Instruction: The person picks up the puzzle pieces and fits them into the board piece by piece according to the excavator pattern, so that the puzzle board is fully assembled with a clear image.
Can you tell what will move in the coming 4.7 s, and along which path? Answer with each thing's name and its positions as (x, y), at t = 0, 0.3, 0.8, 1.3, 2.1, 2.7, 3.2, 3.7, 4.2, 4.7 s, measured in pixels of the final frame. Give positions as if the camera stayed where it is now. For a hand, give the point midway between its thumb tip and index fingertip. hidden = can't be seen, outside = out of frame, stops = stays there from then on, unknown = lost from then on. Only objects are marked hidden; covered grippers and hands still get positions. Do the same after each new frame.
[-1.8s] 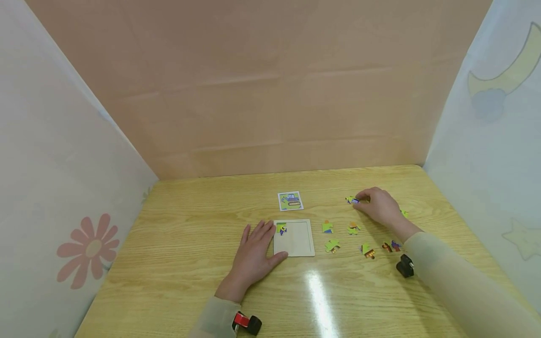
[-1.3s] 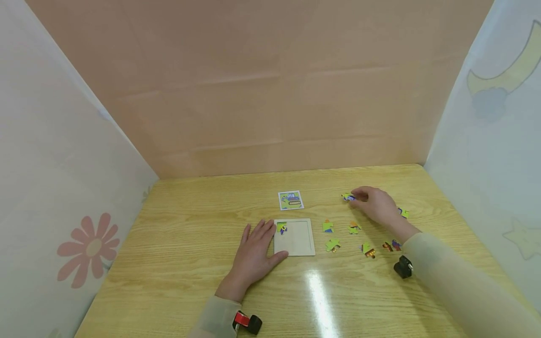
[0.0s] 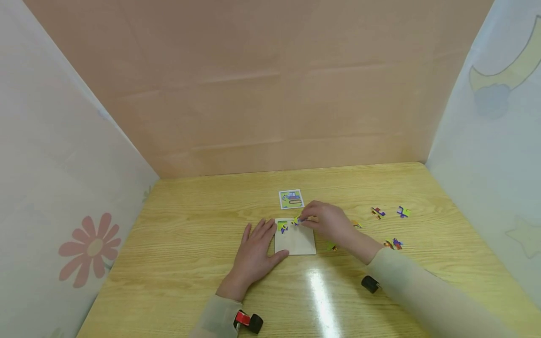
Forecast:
right hand: (306, 225) (301, 227) (298, 228) (298, 230) (297, 231) (296, 231) (296, 230) (296, 231) (297, 231) (305, 221)

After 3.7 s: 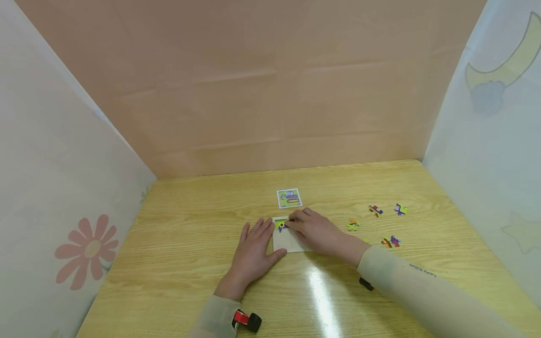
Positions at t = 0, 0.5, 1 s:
right hand: (295, 230) (296, 230) (303, 220)

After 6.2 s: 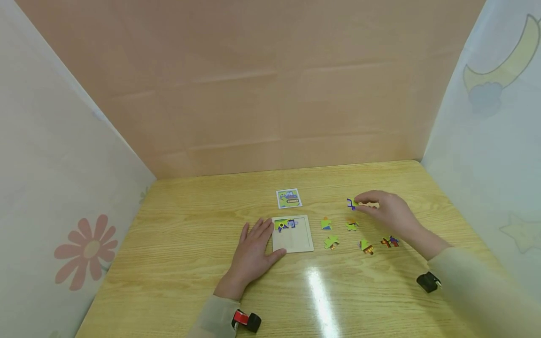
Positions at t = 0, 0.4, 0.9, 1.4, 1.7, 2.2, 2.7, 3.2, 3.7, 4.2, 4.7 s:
green corner puzzle piece with purple cab edge: (353, 204) (332, 209) (310, 217) (301, 221) stops
right hand: (363, 206) (341, 214) (319, 220) (309, 224) (308, 226) (307, 227) (306, 229) (308, 229) (308, 229) (307, 229) (313, 217)

